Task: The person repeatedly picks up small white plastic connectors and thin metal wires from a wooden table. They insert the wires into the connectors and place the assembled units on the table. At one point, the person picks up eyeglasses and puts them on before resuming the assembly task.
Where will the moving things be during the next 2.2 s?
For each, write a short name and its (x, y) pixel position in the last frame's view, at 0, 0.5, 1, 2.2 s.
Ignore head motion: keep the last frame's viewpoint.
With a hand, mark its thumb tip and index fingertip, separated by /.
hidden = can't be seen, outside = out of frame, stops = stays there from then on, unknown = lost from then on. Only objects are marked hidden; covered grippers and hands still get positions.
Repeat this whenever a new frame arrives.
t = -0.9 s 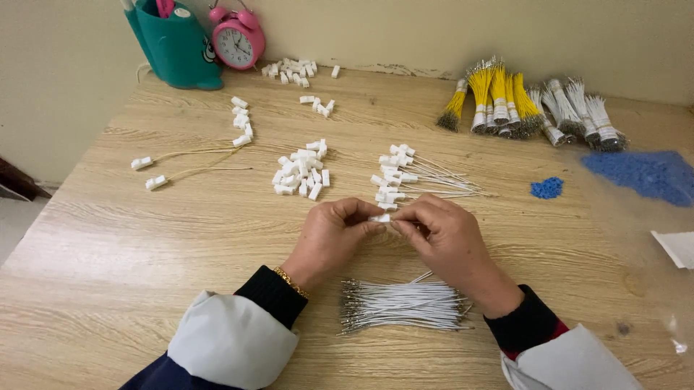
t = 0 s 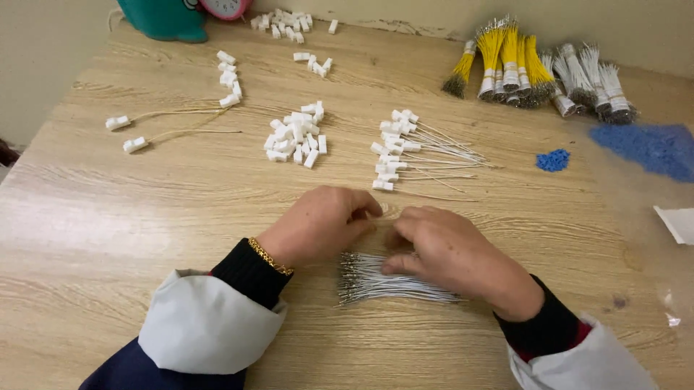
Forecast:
small bunch of white wires: hidden (380, 241) (391, 218) (420, 187)
left hand: (370, 222)/(377, 216) (377, 286)/(376, 218) (384, 245)/(374, 223) (331, 157)/(320, 144)
right hand: (382, 265)/(397, 251) (393, 249)/(408, 250) (404, 223)/(400, 235) (414, 193)/(406, 195)

